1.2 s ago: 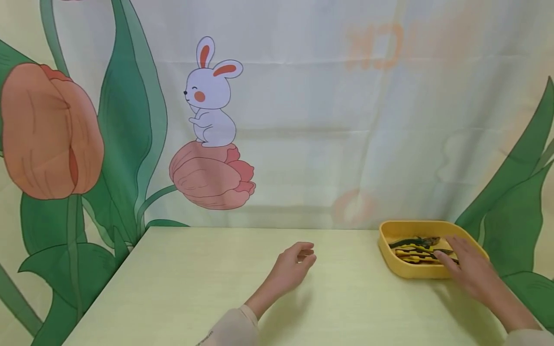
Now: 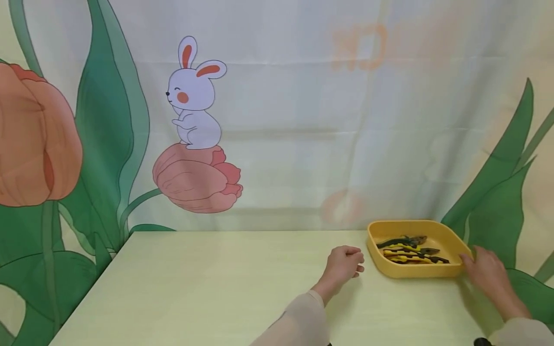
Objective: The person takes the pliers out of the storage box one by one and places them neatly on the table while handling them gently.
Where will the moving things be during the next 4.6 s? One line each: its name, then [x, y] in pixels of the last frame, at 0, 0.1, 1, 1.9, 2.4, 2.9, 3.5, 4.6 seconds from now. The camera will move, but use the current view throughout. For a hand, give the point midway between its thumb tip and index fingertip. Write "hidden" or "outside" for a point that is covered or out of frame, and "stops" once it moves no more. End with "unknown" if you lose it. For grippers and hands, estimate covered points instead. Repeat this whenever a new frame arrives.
yellow plastic storage box: [419, 249] [419, 249] [418, 250] [407, 256] [399, 259] [392, 260] [387, 262] [370, 269]
left hand: [347, 243] [349, 244] [360, 244] [351, 249] [345, 253] [340, 254] [333, 254] [318, 263]
right hand: [442, 240] [443, 240] [439, 248] [426, 254] [421, 261] unknown

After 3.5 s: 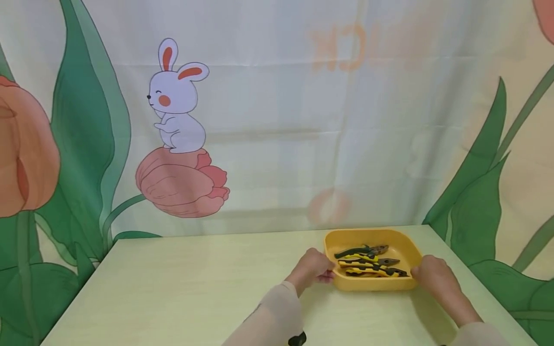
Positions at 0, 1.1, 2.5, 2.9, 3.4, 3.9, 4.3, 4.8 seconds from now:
yellow plastic storage box: [374, 259] [358, 267] [339, 278] [334, 280] [328, 284] [323, 288] [320, 290] [315, 296]
left hand: [322, 254] [307, 263] [284, 273] [278, 277] [272, 280] [267, 283] [264, 284] [258, 283]
right hand: [398, 262] [382, 270] [366, 281] [365, 283] [359, 286] [355, 290] [352, 293] [348, 300]

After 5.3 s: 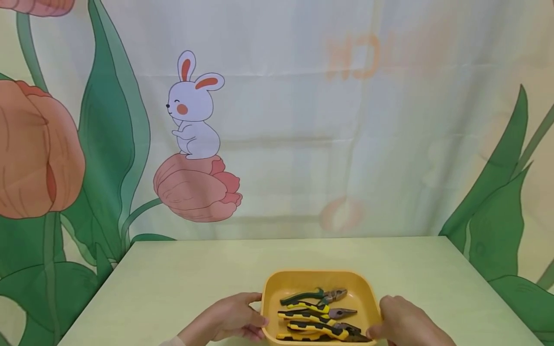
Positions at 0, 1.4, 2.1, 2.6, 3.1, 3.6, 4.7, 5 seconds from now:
yellow plastic storage box: [321, 309] [310, 322] [307, 326] stops
yellow and black pliers with dark jaws: [327, 329] [327, 329] [327, 329] [327, 329] [327, 329] [327, 329] [327, 329] [321, 345]
left hand: [263, 296] [247, 312] [245, 318] [247, 317] [250, 309] [272, 310] [303, 327] [302, 333]
right hand: [355, 314] [349, 333] unknown

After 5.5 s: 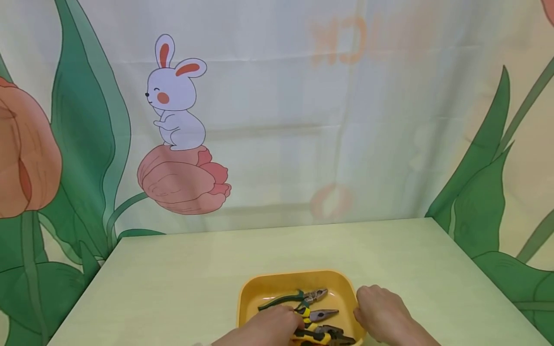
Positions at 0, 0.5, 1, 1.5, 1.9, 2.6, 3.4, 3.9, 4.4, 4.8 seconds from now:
yellow and black pliers with dark jaws: [309, 335] [309, 337] [309, 341] [309, 344] [309, 345] [312, 344] [313, 343] [307, 335] [302, 328] [297, 321]

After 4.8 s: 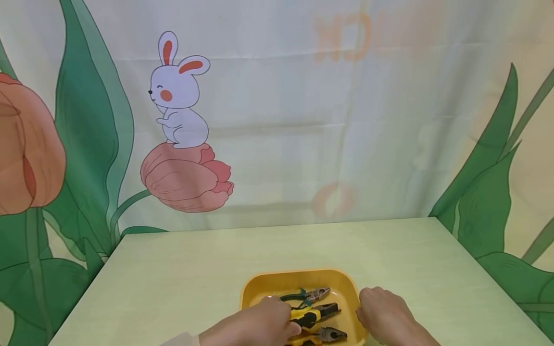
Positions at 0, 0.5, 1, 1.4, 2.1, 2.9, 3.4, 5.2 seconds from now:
yellow and black pliers with dark jaws: [299, 320] [283, 299] [267, 288] [251, 281] [234, 274] [213, 269] [203, 270] [150, 277]
left hand: [286, 314] [275, 293] [263, 281] [251, 273] [234, 266] [217, 264] [206, 264] [154, 278]

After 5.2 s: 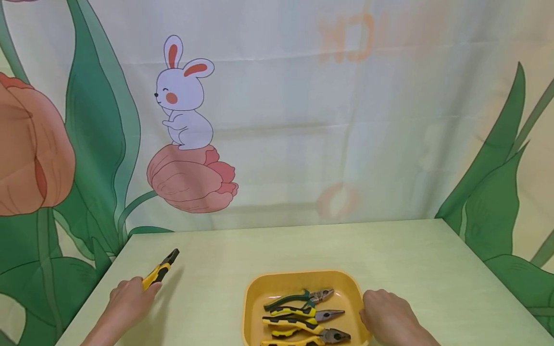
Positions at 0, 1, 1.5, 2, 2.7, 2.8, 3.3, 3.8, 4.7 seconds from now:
yellow and black pliers with dark jaws: [156, 276] [164, 269] [168, 266] [173, 264] [181, 262] [180, 262] stops

